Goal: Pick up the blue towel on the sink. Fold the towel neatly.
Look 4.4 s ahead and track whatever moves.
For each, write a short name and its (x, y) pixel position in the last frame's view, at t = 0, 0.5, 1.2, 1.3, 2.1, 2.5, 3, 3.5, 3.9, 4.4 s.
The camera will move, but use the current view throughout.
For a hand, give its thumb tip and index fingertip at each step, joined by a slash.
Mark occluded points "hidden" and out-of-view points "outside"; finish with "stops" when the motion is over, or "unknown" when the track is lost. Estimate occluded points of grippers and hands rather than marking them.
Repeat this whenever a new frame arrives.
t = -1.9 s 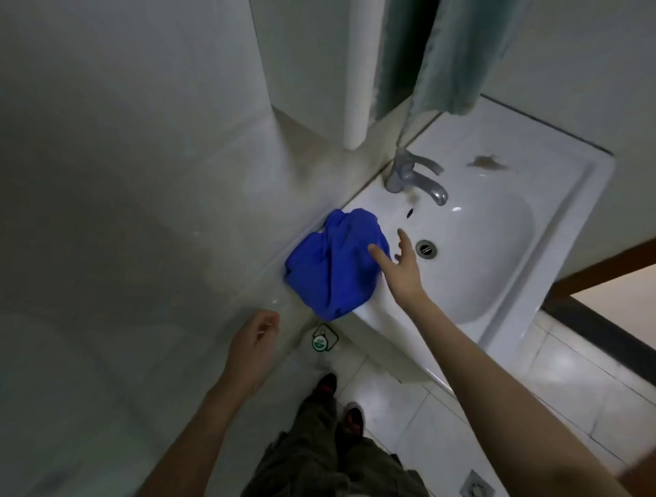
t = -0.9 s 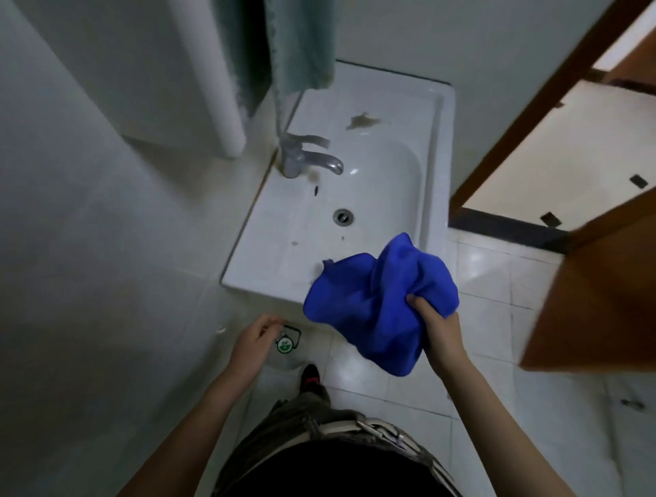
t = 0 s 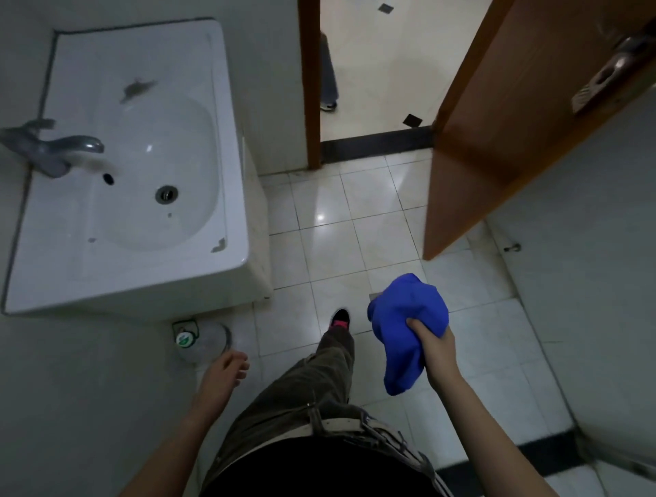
blue towel: (407, 326) (419, 190) (350, 45) (334, 35) outside outside (150, 116) (172, 158) (166, 154) (124, 95)
left hand: (240, 360)/(247, 364) (279, 242)/(286, 241) (304, 175)/(309, 172) (309, 177)/(314, 173) (205, 99)/(205, 99) (113, 64)/(107, 90) (151, 154)/(166, 161) (181, 187)/(181, 202) (158, 188)/(169, 194) (108, 154)/(130, 161)
right hand: (410, 319)/(417, 315) (426, 182)/(435, 184) (349, 55)/(351, 60) (333, 47)/(333, 51) outside outside/(76, 13) (141, 117)/(132, 119) (181, 147)/(176, 145) (162, 143)/(165, 150) (114, 73)/(111, 76)

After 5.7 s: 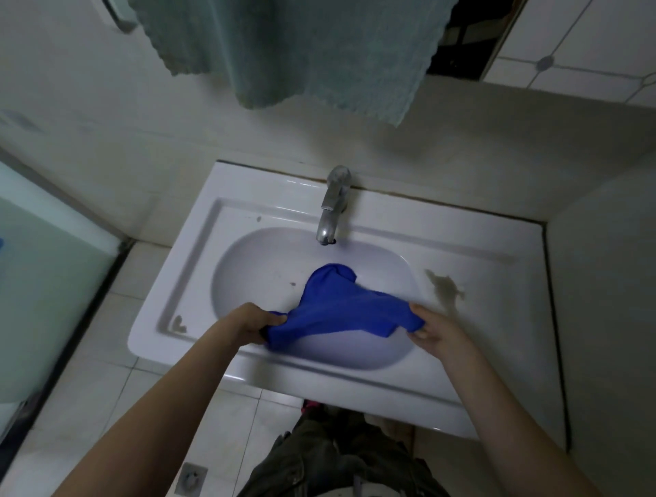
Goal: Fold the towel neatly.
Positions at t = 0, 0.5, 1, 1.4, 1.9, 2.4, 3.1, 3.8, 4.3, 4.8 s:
blue towel: (340, 307) (346, 285) (353, 282) (347, 282) (348, 277) (338, 260) (325, 303) (327, 299) (355, 295) (358, 295)
left hand: (287, 323)/(273, 327) (265, 261)/(270, 272) (278, 261)/(277, 262) (269, 265)/(278, 258) (263, 252)/(244, 259) (263, 224)/(265, 235) (273, 281)/(270, 289) (294, 301)/(274, 294) (359, 297)/(352, 282) (348, 300)/(347, 282)
right hand: (403, 301)/(400, 306) (420, 276)/(420, 268) (427, 233)/(421, 246) (444, 235)/(440, 234) (423, 244)/(439, 244) (419, 228)/(420, 245) (384, 292)/(388, 305) (342, 308)/(343, 288) (380, 296)/(381, 281) (378, 284)/(386, 270)

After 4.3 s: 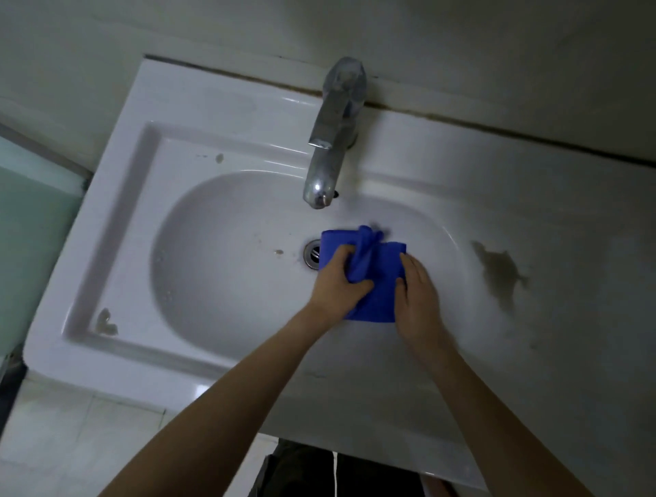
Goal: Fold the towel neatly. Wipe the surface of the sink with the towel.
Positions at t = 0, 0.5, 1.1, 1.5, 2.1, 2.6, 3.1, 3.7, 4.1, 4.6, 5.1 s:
blue towel: (365, 275) (370, 276) (348, 306) (394, 321) (559, 451) (558, 425) (526, 364) (562, 300) (532, 319) (482, 342) (507, 344)
left hand: (371, 282)/(362, 258) (355, 283)/(354, 256) (288, 286)/(285, 254) (294, 287)/(293, 273) (446, 435)/(433, 384) (443, 411)/(413, 380) (442, 407)/(424, 374) (434, 406)/(425, 372) stops
right hand: (401, 276)/(403, 253) (400, 262)/(412, 239) (342, 281)/(367, 271) (408, 280)/(421, 285) (569, 425)/(635, 416) (531, 406)/(570, 379) (510, 357)/(526, 320) (548, 279)/(573, 266) (514, 305)/(534, 283) (464, 338)/(476, 307) (491, 334)/(505, 306)

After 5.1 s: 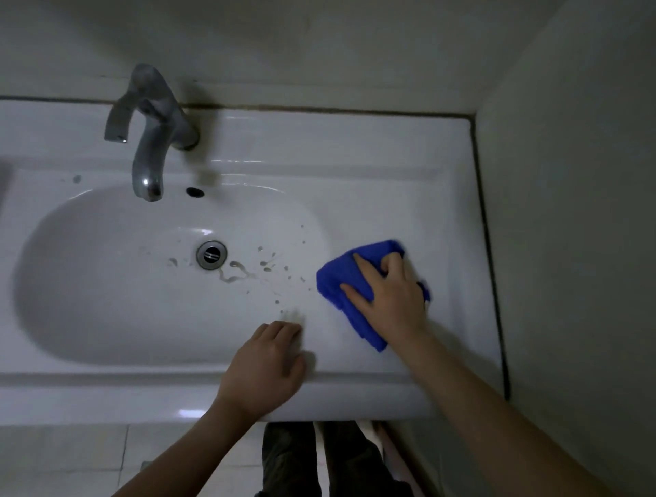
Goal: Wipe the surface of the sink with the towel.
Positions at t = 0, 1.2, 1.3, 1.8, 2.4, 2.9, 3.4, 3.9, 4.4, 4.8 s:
blue towel: (366, 289) (385, 151) (313, 145) (386, 151) (370, 272) (353, 287) (439, 395) (447, 394) (356, 400) (233, 402)
left hand: (304, 357)/(300, 331) (313, 362)/(308, 342) (312, 359)/(308, 344) (307, 364)/(308, 332) (305, 354)/(303, 327) (303, 356)/(299, 329) (303, 356)/(297, 330) (301, 351)/(299, 328) (273, 352)/(279, 331) (70, 382)/(86, 378)
right hand: (348, 282)/(362, 256) (369, 131)/(389, 137) (296, 129)/(318, 130) (370, 137)/(390, 140) (353, 265)/(364, 243) (336, 279)/(347, 253) (425, 375)/(440, 372) (438, 373)/(451, 393) (346, 377)/(356, 396) (208, 387)/(238, 384)

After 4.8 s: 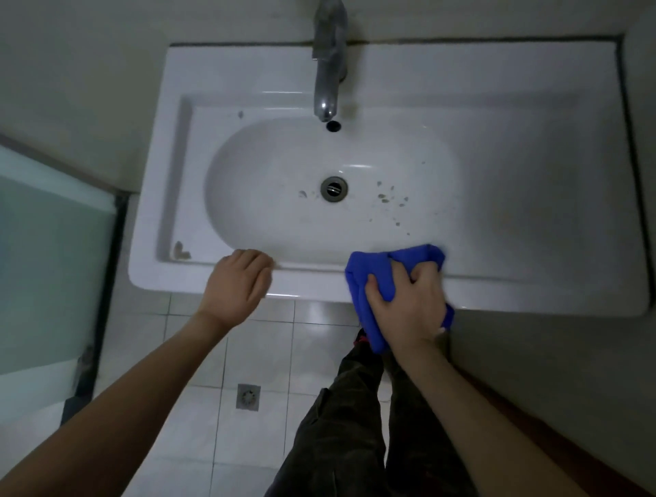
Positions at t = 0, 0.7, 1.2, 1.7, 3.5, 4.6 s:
blue towel: (394, 290) (302, 289) (342, 287) (360, 287) (168, 274) (204, 240)
left hand: (264, 268)/(267, 271) (261, 268)/(262, 267) (261, 268)/(260, 270) (261, 269)/(260, 271) (152, 163)/(172, 167) (154, 164)/(147, 141)
right hand: (375, 275)/(392, 279) (284, 278)/(302, 271) (331, 269)/(344, 278) (357, 266)/(363, 286) (161, 253)/(187, 252) (191, 242)/(190, 228)

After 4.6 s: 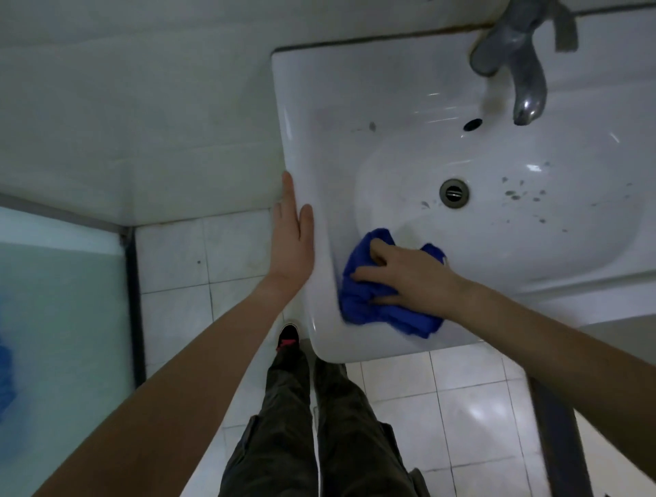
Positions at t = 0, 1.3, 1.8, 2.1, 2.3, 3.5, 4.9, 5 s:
blue towel: (387, 286) (387, 285) (351, 148) (353, 149) (398, 145) (422, 80) (368, 268) (370, 273)
right hand: (373, 292)/(358, 274) (372, 302)/(361, 279) (333, 133)/(341, 126) (341, 130)/(354, 123) (393, 121)/(406, 120) (415, 47)/(443, 56) (356, 237)/(372, 239) (360, 241)/(375, 249)

